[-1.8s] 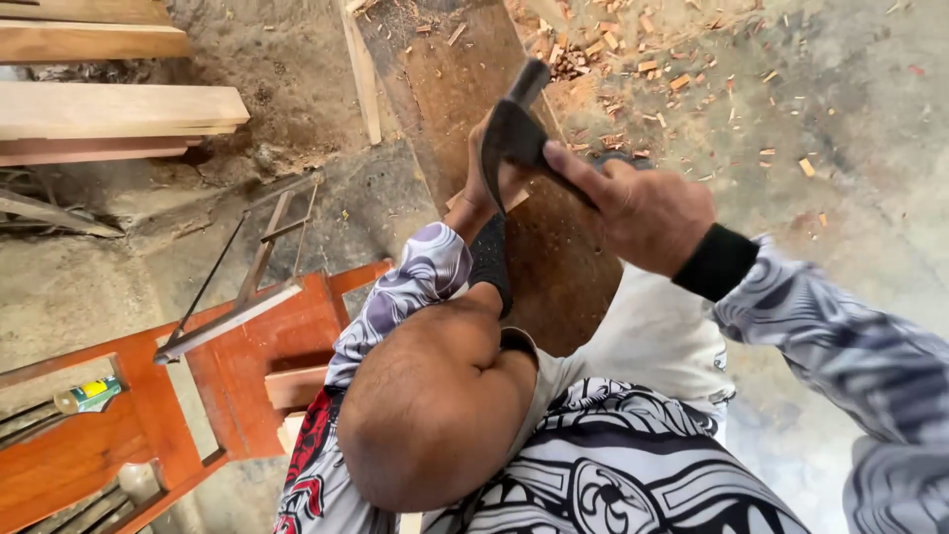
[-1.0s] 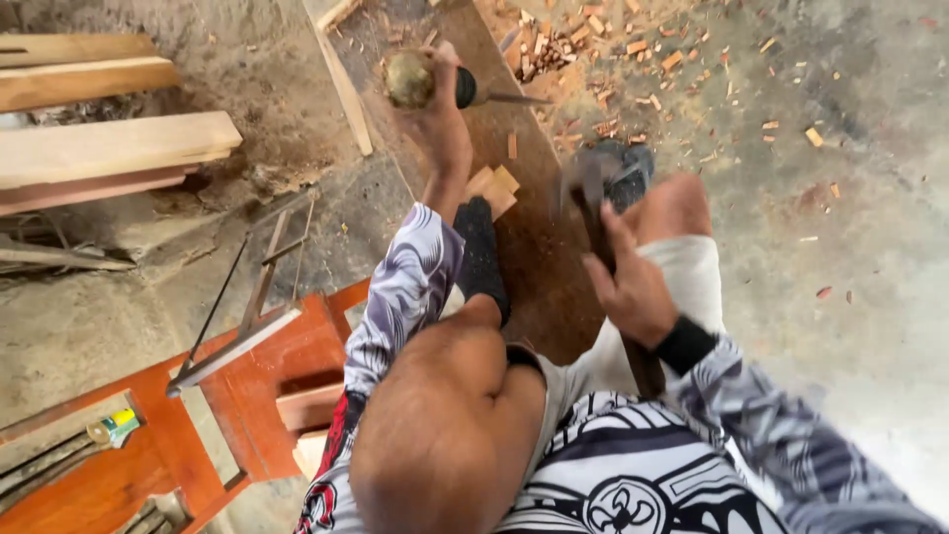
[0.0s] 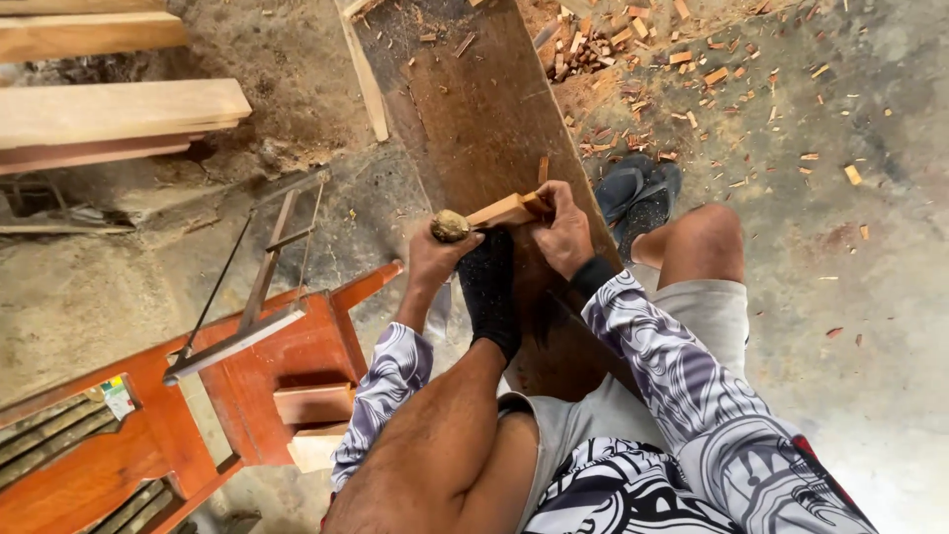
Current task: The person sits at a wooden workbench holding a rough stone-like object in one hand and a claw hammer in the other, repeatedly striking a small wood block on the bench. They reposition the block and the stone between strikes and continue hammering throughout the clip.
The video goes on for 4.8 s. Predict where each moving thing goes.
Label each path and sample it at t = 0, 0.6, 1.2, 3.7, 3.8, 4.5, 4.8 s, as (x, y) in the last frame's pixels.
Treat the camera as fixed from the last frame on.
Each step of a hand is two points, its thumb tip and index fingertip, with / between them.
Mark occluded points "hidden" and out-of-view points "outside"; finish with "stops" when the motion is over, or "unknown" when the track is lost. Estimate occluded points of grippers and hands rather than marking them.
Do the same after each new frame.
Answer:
claw hammer: (593, 341) (593, 341) (593, 341) (593, 341) (593, 341) (653, 360) (639, 355)
chisel with a worn, stone-like handle end: (448, 231) (461, 236) (533, 225) (611, 209) (582, 188) (382, 379) (349, 413)
small notched wood block: (501, 212) (511, 239) (875, 346) hidden hidden hidden hidden
left hand: (480, 239)/(464, 231) (488, 257)/(468, 239) (541, 244)/(535, 205) (462, 236)/(450, 202) (466, 227)/(451, 195) (394, 378)/(373, 369) (359, 412)/(344, 412)
right hand: (522, 231)/(535, 194) (535, 253)/(527, 224) (832, 387)/(859, 364) outside (855, 533)/(881, 531) (669, 364)/(663, 322) unknown

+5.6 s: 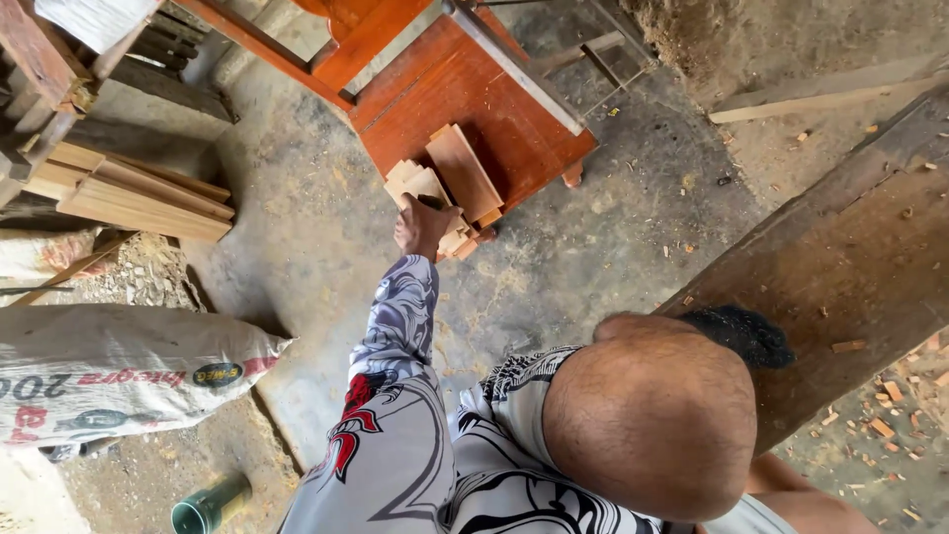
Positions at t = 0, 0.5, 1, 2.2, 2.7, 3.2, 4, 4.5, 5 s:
claw hammer: (731, 490) (752, 462) (752, 462) (752, 462) (752, 462) (752, 462) (752, 462) (752, 462) outside
chisel with a worn, stone-like handle end: (429, 205) (581, 177) (829, 253) outside outside outside outside outside outside
small pale notched wood block: (420, 196) (615, 164) (883, 279) (873, 326) (896, 350) stops
left hand: (458, 215)/(410, 205) (591, 200)/(586, 149) (817, 278)/(848, 247) outside outside outside outside outside outside

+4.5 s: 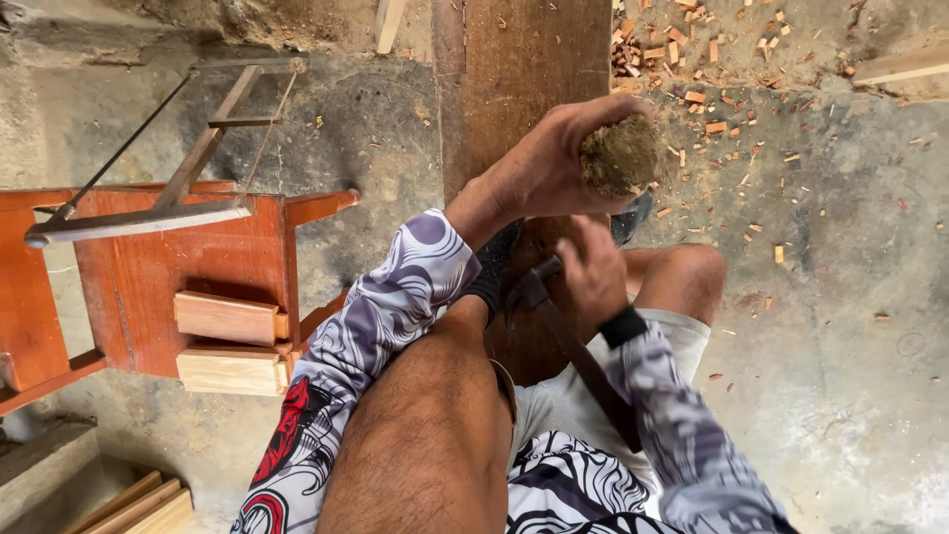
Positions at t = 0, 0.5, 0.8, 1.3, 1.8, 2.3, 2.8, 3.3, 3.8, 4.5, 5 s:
claw hammer: (571, 346) (696, 316) (825, 265) (705, 250) (687, 258) (583, 370) (586, 374) (575, 358) stops
chisel with a worn, stone-like handle end: (618, 157) (609, 134) (606, 141) (586, 150) (529, 176) (490, 195) (485, 152) (658, 167) (655, 169) (653, 170) (640, 150)
small pale notched wood block: (546, 212) (546, 212) (546, 212) (546, 212) (546, 212) (551, 199) (545, 184) (499, 170) stops
left hand: (632, 199)/(654, 125) (633, 175)/(639, 114) (626, 177)/(636, 123) (612, 179)/(625, 127) (613, 181)/(620, 128) (551, 194)/(547, 163) (530, 182)/(533, 159) (671, 201)/(698, 137) (674, 208)/(696, 146) (673, 210)/(693, 148) (672, 194)/(677, 121)
right hand: (563, 243)/(577, 216) (654, 339)/(689, 277) (763, 263)/(879, 215) (691, 256)/(718, 178) (649, 278)/(660, 204) (562, 372)/(581, 325) (550, 308)/(561, 294) (570, 225)/(576, 205) (557, 210)/(550, 207) (558, 209)/(552, 205) (562, 207)/(557, 195)

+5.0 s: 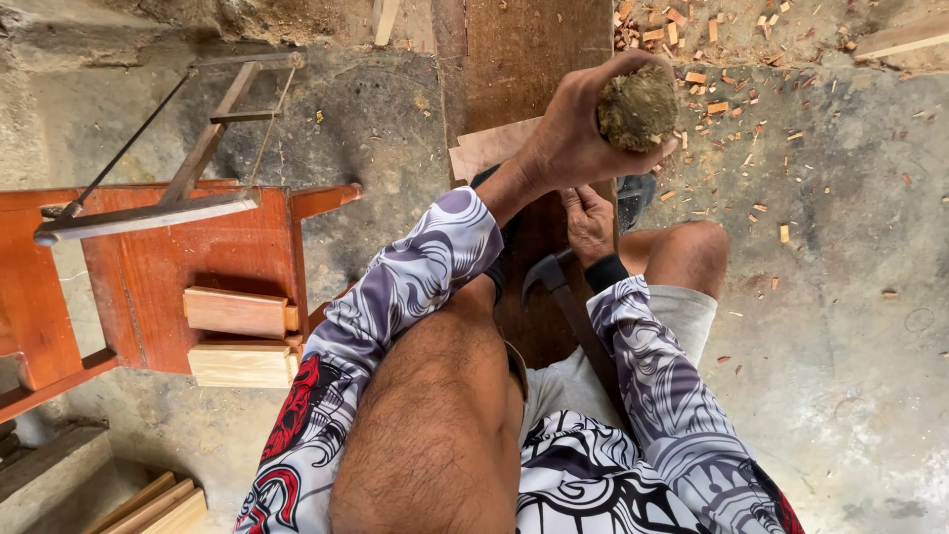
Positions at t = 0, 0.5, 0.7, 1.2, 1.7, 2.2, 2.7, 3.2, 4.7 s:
claw hammer: (581, 328) (583, 330) (583, 329) (604, 326) (938, 343) (764, 253) (779, 279) (864, 301) (603, 350)
chisel with a worn, stone-like handle end: (636, 111) (644, 149) (641, 132) (644, 122) (630, 132) (632, 146) (634, 159) (618, 122) (483, 128)
small pale notched wood block: (497, 150) (497, 150) (497, 150) (497, 150) (497, 150) (497, 150) (497, 150) (497, 150) (544, 169)
left hand: (671, 155)/(673, 77) (666, 187)/(677, 109) (667, 173)/(677, 95) (668, 164)/(678, 81) (656, 173)/(667, 106) (655, 172)/(677, 108) (650, 173)/(661, 124) (651, 176)/(671, 125) (496, 154)/(485, 127)
right hand: (564, 185)/(559, 173) (566, 247)/(572, 226) (566, 302)/(581, 265) (588, 338)/(593, 278) (838, 313)/outside (712, 276)/(763, 193) (698, 275)/(751, 188) (729, 278)/(815, 205) (572, 188)/(591, 168)

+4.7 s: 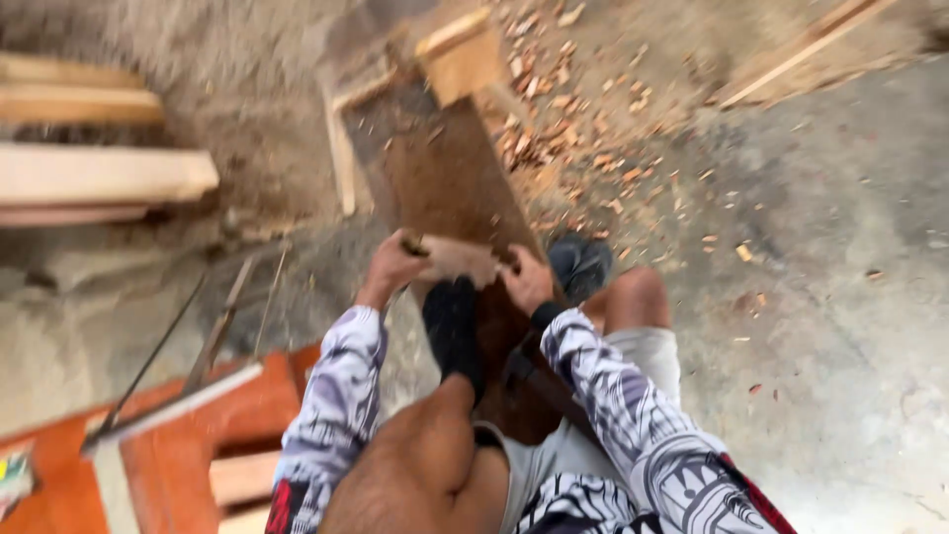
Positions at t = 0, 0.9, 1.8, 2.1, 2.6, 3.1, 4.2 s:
claw hammer: (556, 393) (556, 393) (556, 393) (556, 393) (556, 393) (556, 393) (582, 357)
chisel with a worn, stone-like handle end: (412, 248) (498, 206) (515, 215) (510, 206) (497, 179) (500, 190) (492, 189)
left hand: (428, 264)/(414, 246) (526, 227)/(512, 169) (537, 242)/(533, 186) (535, 229)/(528, 177) (526, 199)/(514, 156) (528, 210)/(515, 160) (522, 209)/(513, 164)
right hand: (499, 271)/(510, 252) (508, 255)/(506, 255) (505, 264)/(504, 256) (497, 262)/(497, 253) (497, 261)/(489, 253) (510, 282)/(506, 264) (575, 364)/(581, 300)

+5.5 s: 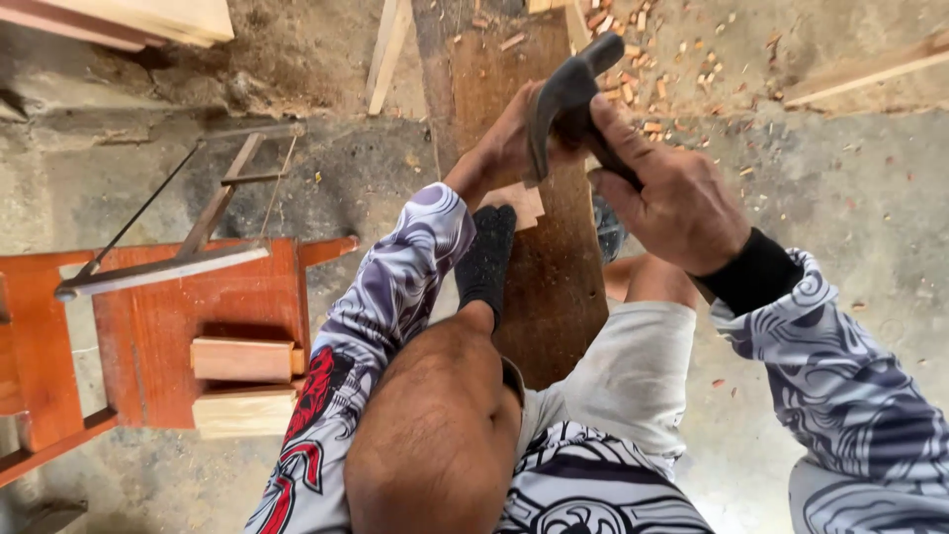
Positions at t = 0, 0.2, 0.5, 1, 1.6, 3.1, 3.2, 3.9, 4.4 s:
claw hammer: (615, 160) (708, 126) (646, 166) (674, 171) (587, 350) (574, 346) (574, 346) (604, 346) (637, 363)
chisel with a worn, stone-like handle end: (564, 131) (556, 127) (564, 129) (580, 132) (600, 137) (600, 153) (596, 149) (598, 163) (602, 180)
left hand: (583, 150)/(586, 126) (581, 159)/(586, 113) (588, 154)/(583, 123) (579, 149)/(580, 131) (629, 158)/(621, 112) (627, 185)/(615, 120) (626, 182)/(613, 123) (631, 193)/(623, 146) (632, 209)/(623, 163)
right hand: (603, 181)/(603, 97) (659, 171)/(695, 69) (618, 169)/(629, 86) (607, 171)/(619, 89) (556, 331)/(559, 307) (547, 235)/(543, 228) (549, 240)/(546, 231) (583, 355)/(592, 297) (610, 365)/(634, 308)

